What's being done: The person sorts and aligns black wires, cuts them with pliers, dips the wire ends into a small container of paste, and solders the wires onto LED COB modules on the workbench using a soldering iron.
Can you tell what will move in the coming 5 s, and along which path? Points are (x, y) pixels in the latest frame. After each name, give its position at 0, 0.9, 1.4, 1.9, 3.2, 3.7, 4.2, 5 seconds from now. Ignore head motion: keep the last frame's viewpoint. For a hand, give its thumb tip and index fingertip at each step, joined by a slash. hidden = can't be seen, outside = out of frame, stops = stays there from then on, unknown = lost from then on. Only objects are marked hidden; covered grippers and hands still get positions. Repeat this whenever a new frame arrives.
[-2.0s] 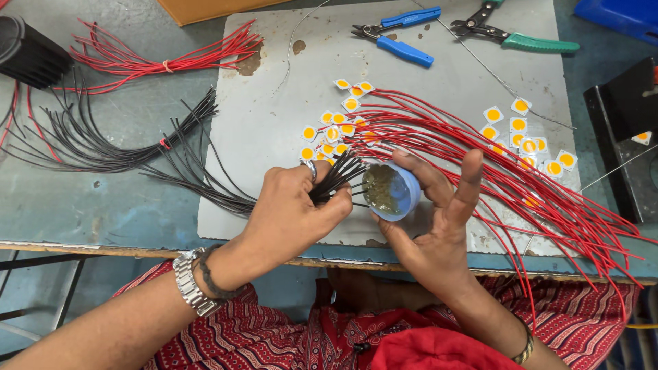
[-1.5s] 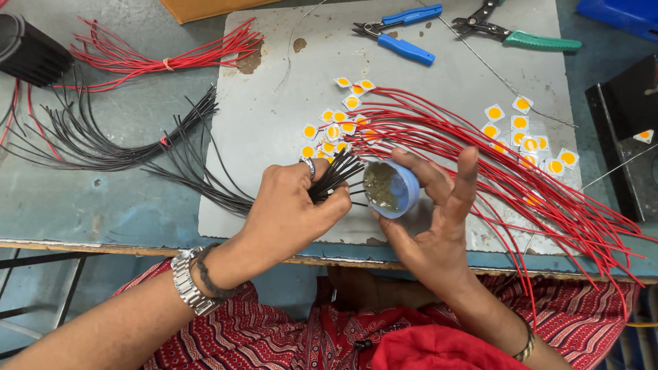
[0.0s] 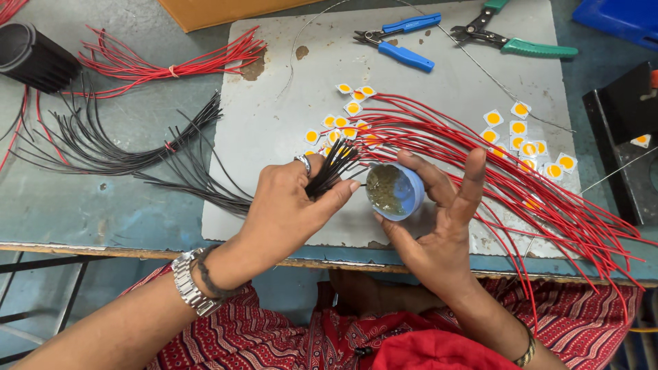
bunch of loose black wires: (245, 206) (246, 204) (239, 212) (234, 214) (170, 215) (196, 183) (185, 193) (183, 196)
small blue cup of paste: (395, 191) (399, 188) (395, 196) (408, 198) (419, 211) (478, 124) (518, 63) (463, 70)
bunch of red wires with LED modules: (491, 166) (491, 166) (491, 166) (491, 166) (491, 166) (491, 166) (491, 166) (445, 176)
left hand: (352, 185)/(316, 192) (349, 178)/(316, 192) (342, 175)/(318, 199) (338, 170)/(312, 193) (283, 140)/(269, 148) (271, 156)/(273, 158) (275, 148)/(267, 155) (273, 150)/(267, 155)
right hand: (381, 214)/(480, 152) (386, 215)/(488, 149) (386, 223)/(491, 154) (391, 223)/(514, 168) (402, 224)/(531, 175) (622, 177)/(653, 136) (510, 78)/(532, 39) (369, 159)/(369, 108)

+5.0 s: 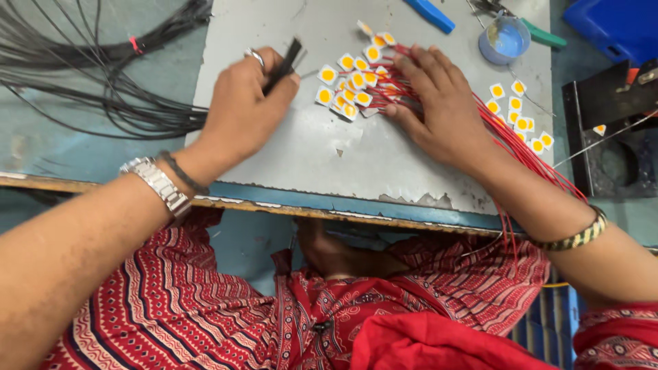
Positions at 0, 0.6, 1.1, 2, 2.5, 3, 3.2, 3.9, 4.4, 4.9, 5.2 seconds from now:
bunch of loose black wires: (175, 115) (203, 119) (214, 118) (223, 107) (224, 104) (238, 107) (237, 115) (237, 109) (222, 120) stops
bunch of red wires with LED modules: (488, 125) (503, 123) (485, 114) stops
LED module with red lead: hidden (356, 133) (354, 125) (361, 130) (366, 136) (368, 133) (370, 133) (370, 133) (348, 143) stops
left hand: (295, 79)/(281, 86) (321, 124)/(307, 122) (335, 149)/(341, 130) (343, 150)/(353, 127) (340, 145)/(355, 128) (350, 143)/(357, 123) (347, 145)/(353, 123) (344, 142)/(350, 124) (330, 154)/(334, 135) (324, 154)/(330, 136) (323, 154)/(328, 135)
right hand: (388, 110)/(399, 55) (419, 150)/(412, 116) (376, 161)/(363, 134) (397, 164)/(378, 133) unknown

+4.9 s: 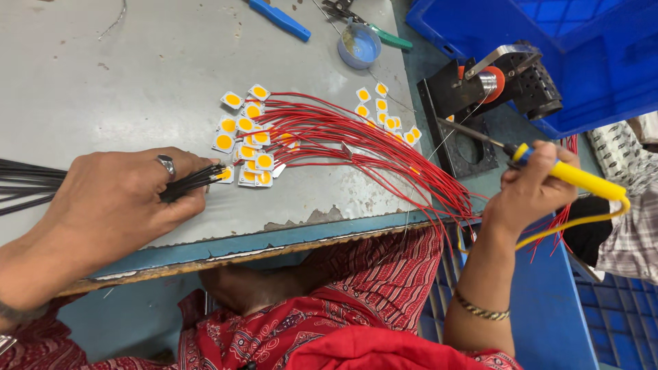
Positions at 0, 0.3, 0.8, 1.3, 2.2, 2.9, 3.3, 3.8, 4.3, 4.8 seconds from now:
bunch of loose black wires: (36, 179) (34, 175) (40, 173) (37, 173) (56, 156) (56, 149) (53, 146) (51, 144) stops
yellow and blue soldering iron: (524, 154) (505, 132) (497, 127) (510, 129) (363, 145) (353, 141) (363, 132) (349, 130) (362, 122) (402, 124)
LED module with red lead: (224, 174) (223, 172) (223, 170) (227, 171) (253, 160) (254, 157) (254, 157) (253, 154) (254, 151) (249, 146)
left hand: (200, 191)/(204, 167) (198, 192)/(202, 167) (198, 191)/(202, 168) (200, 191)/(207, 166) (232, 174)/(233, 159) (231, 170)/(242, 148) (232, 170)/(244, 144) (232, 168)/(242, 142) (234, 168)/(243, 143) (232, 168)/(233, 149)
right hand: (552, 144)/(539, 151) (523, 118)/(516, 128) (516, 113)/(511, 123) (532, 111)/(524, 125) (371, 126)/(373, 137) (357, 122)/(366, 132) (371, 109)/(377, 123) (350, 108)/(360, 121) (363, 95)/(371, 112) (420, 116)/(414, 121)

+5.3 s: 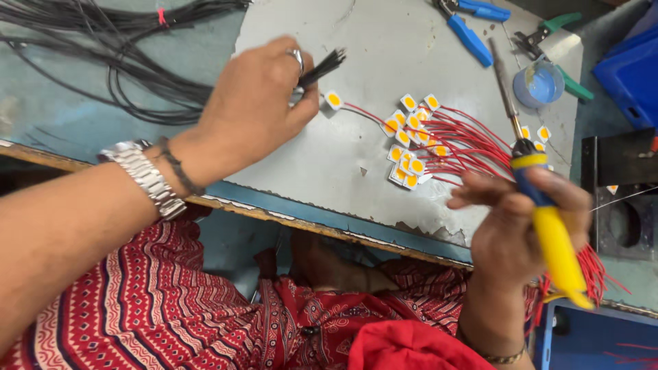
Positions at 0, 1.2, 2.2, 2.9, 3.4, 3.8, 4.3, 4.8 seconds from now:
bunch of loose black wires: (175, 92) (173, 98) (238, 134) (248, 123) stops
yellow and blue soldering iron: (533, 175) (437, 156) (493, 176) (582, 223) (551, 221) (511, 202) (499, 203) (499, 204)
LED module with red lead: (333, 100) (360, 94) hidden (362, 133) stops
left hand: (320, 88)/(309, 78) (344, 63)/(339, 65) (364, 173)/(359, 156) (367, 181)/(381, 159) (368, 176)/(375, 159) (367, 181)/(378, 160) (366, 182)/(372, 164) (367, 181)/(373, 163)
right hand: (519, 204)/(536, 177) (403, 188)/(418, 162) (438, 196)/(486, 182) (581, 245)/(597, 220) (567, 229)/(564, 219) (525, 199)/(530, 201) (510, 203)/(518, 200) (507, 204)/(514, 200)

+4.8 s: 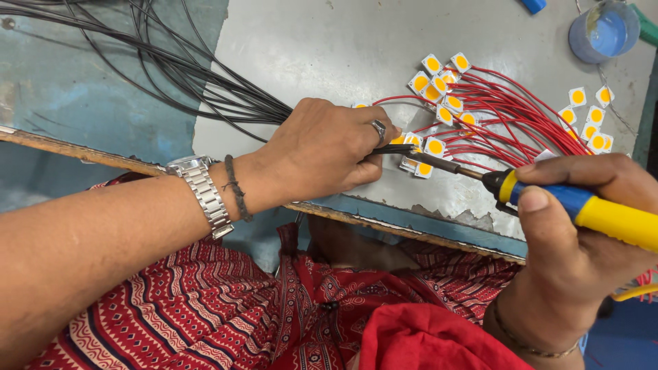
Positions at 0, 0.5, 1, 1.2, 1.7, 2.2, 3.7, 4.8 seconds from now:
bunch of loose black wires: (247, 103) (248, 101) (246, 101) (246, 102) (245, 103) (237, 106) (253, 124) (252, 119)
yellow and blue soldering iron: (519, 190) (546, 191) (526, 187) (523, 185) (612, 188) (475, 144) (463, 151) (568, 230)
left hand: (374, 162)/(380, 142) (374, 161)/(380, 143) (375, 163)/(380, 143) (376, 162)/(377, 144) (374, 161)/(380, 143) (377, 158)/(386, 134) (374, 185)/(384, 163) (381, 181)/(395, 158)
right hand: (527, 191)/(539, 185) (560, 191)/(569, 188) (535, 188)/(548, 188) (532, 184)/(547, 184) outside/(647, 177) (437, 174)/(459, 149) (436, 181)/(451, 158) (608, 243)/(592, 225)

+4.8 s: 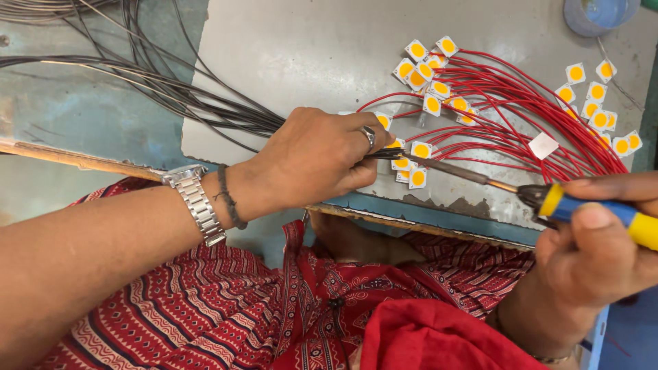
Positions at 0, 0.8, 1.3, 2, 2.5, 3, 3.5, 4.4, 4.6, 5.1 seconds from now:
bunch of loose black wires: (236, 111) (238, 114) (240, 114) (209, 109) (233, 122) (233, 120) (237, 118) (246, 118) stops
yellow and blue soldering iron: (563, 206) (519, 195) (539, 196) (445, 135) (448, 142) (446, 144) (525, 171) (534, 203) (530, 205) (541, 208)
LED module with red lead: (396, 146) (393, 144) (393, 144) (388, 125) stops
left hand: (370, 166)/(384, 143) (370, 166)/(382, 143) (370, 165)/(379, 143) (362, 110)/(360, 98) (364, 164)/(366, 143) (363, 171)/(376, 140) (367, 171)/(379, 140) (378, 168)/(382, 138) stops
right hand: (604, 215)/(589, 199) (534, 194)/(543, 196) (575, 192)/(567, 192) (421, 160)/(428, 145) (422, 163)/(430, 147) (421, 166)/(428, 153) (499, 197)/(522, 168) (569, 204)/(564, 198) (565, 204)/(556, 198) (572, 209)/(563, 203)

